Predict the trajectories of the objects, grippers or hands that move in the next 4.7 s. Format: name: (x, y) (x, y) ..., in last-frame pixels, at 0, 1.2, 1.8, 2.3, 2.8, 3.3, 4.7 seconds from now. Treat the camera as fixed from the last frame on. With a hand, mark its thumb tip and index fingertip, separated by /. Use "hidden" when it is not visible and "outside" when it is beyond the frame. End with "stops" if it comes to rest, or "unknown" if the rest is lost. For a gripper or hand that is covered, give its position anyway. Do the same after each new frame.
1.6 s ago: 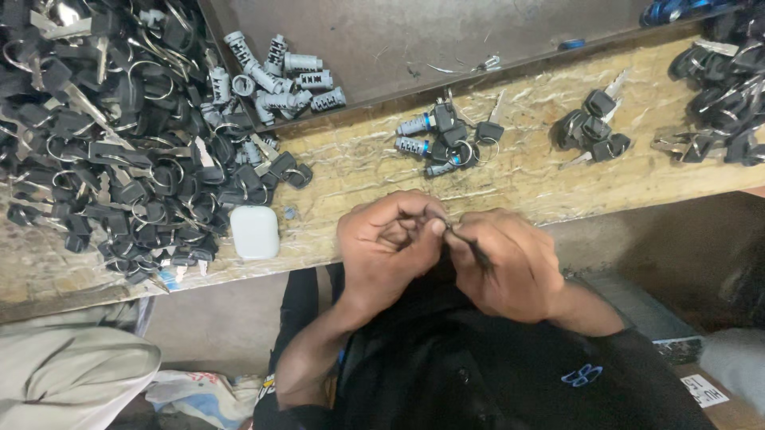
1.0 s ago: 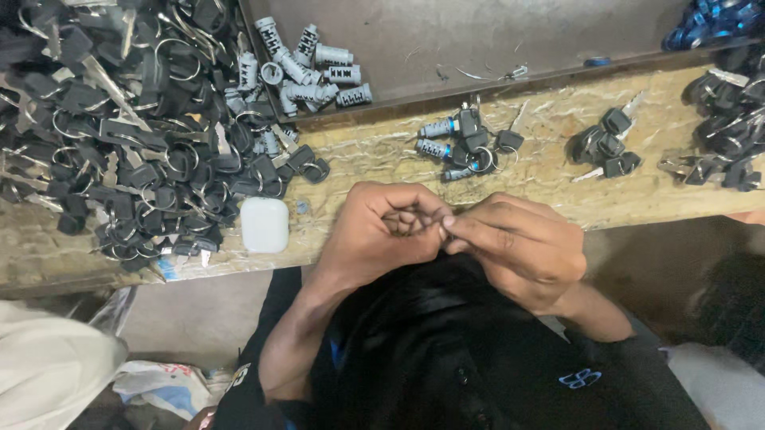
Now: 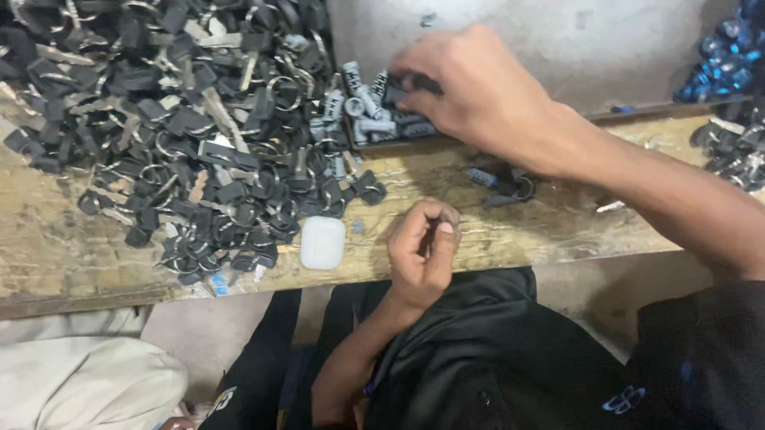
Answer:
gray lock cylinder: hidden (501, 252) (493, 255) (461, 228) (473, 223) (510, 267) (475, 241)
blue lock cap: hidden hidden hidden hidden (668, 32) (549, 261) (503, 239)
black-headed keys on a ring: (643, 159) (643, 159) (643, 159) (643, 159) (643, 159) (643, 159) (545, 244)
left hand: (447, 222)/(452, 226) (503, 255)/(496, 251) (520, 259)/(507, 246) (463, 215)/(473, 210) (465, 215)/(479, 210) (510, 263)/(517, 255) (490, 241)/(494, 231)
right hand: (394, 98)/(390, 67) (527, 256)/(545, 242) (518, 249)/(541, 240) (724, 45)/(729, 37) (676, 51)/(690, 27) (541, 266)/(551, 250) (558, 247)/(538, 231)

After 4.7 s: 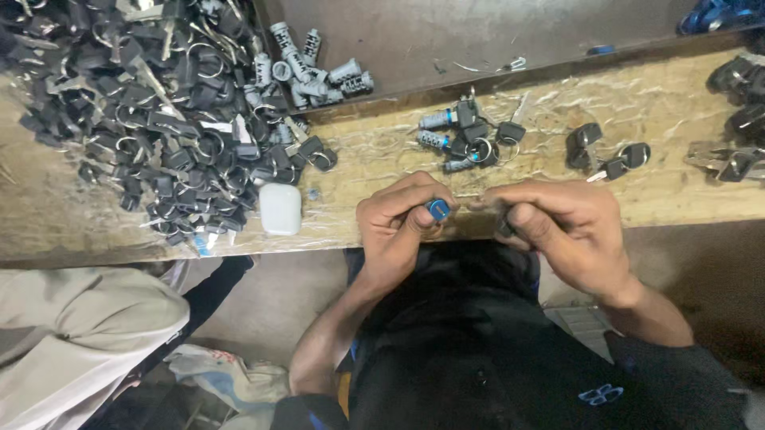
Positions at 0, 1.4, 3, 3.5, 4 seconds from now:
gray lock cylinder: (433, 214) (449, 171) stops
blue lock cap: (439, 210) (462, 168) stops
black-headed keys on a ring: (502, 217) (493, 140) stops
left hand: (431, 213)/(452, 203) (436, 181)/(433, 171) (394, 170)/(402, 171) (401, 165)/(401, 165) (397, 165)/(401, 161)
right hand: (516, 221)/(498, 203) outside outside unknown

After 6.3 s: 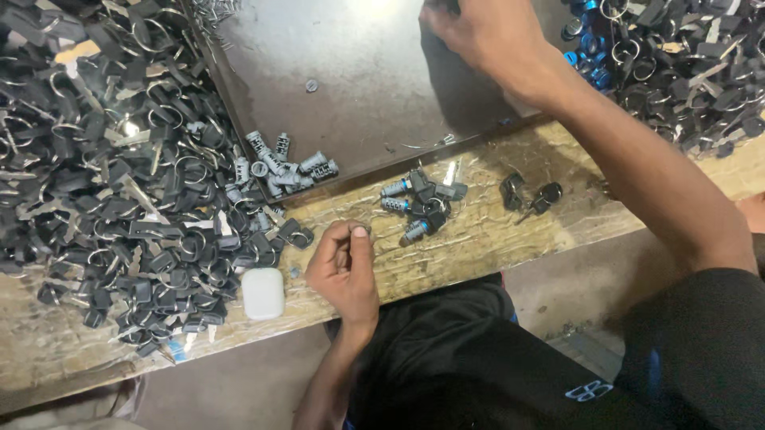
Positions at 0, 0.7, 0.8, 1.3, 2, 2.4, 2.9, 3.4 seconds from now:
gray lock cylinder: (312, 161) (312, 161) (312, 161) (312, 161) (312, 161) (312, 161) (370, 205) (421, 244)
left hand: (360, 231)/(362, 230) (371, 229)/(376, 230) (388, 233)/(393, 232) (414, 252)/(426, 247) (400, 255)/(413, 255) (391, 254)/(397, 252) (380, 240)/(383, 245) (389, 245)/(405, 250)

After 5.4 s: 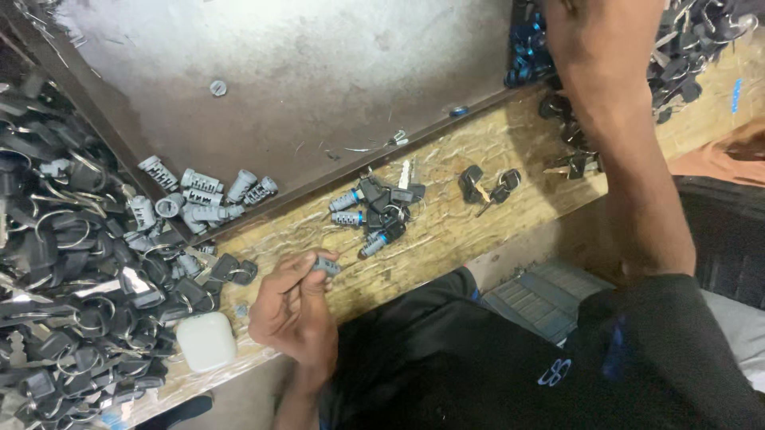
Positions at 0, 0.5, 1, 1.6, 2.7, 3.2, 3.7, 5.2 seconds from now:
gray lock cylinder: (326, 265) (341, 257) (420, 275) (423, 291) (400, 290) hidden hidden (377, 250)
blue lock cap: hidden hidden (427, 270) (426, 288) (406, 287) (400, 225) hidden (388, 241)
black-headed keys on a ring: (471, 184) (471, 184) (471, 184) (471, 184) (426, 270) (378, 224) hidden (386, 221)
left hand: (320, 268)/(313, 259) (331, 259)/(328, 248) (414, 277)/(410, 271) (435, 278)/(439, 269) (405, 288)/(402, 273) (398, 247)/(384, 224) (378, 255)/(373, 234) (348, 250)/(350, 249)

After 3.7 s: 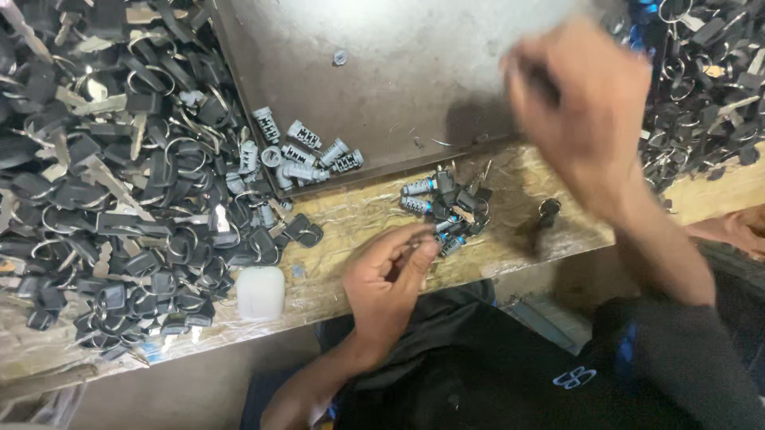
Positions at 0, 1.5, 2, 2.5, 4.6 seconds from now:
left hand: (429, 249)/(426, 228) (399, 238)/(401, 238) (398, 239)/(401, 240) (394, 235)/(396, 237) (404, 234)/(407, 236)

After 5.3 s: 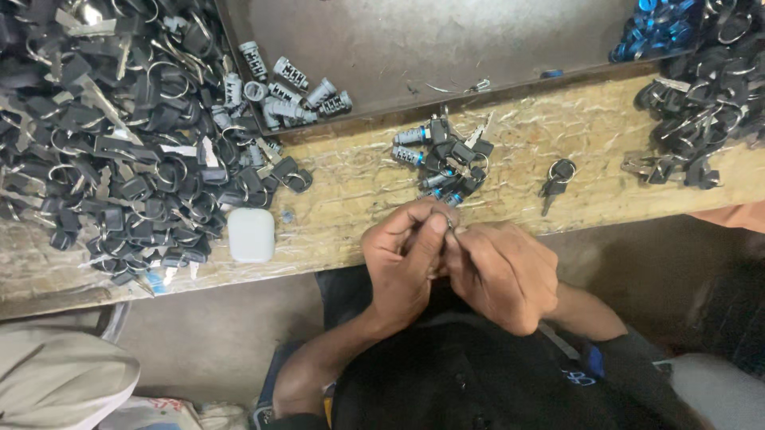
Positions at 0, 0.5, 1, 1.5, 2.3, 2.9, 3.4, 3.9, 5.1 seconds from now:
gray lock cylinder: (320, 92) (320, 92) (339, 78) (453, 205) (456, 220) (451, 223) (440, 228) (377, 208) (476, 246)
left hand: (436, 220)/(446, 220) (434, 215)/(442, 212) (415, 187)/(416, 190) (418, 203)/(433, 217) (440, 215)/(430, 222) (437, 219)/(433, 222) (437, 233)/(430, 221) (369, 207)/(366, 197) (463, 247)/(464, 239)
right hand: (453, 220)/(466, 224) (454, 216)/(443, 196) (358, 70)/(338, 28) (466, 206)/(470, 187) (458, 228)/(470, 210) (449, 232)/(465, 218) (448, 238)/(458, 231) (653, 20)/(665, 16) (484, 256)/(495, 243)

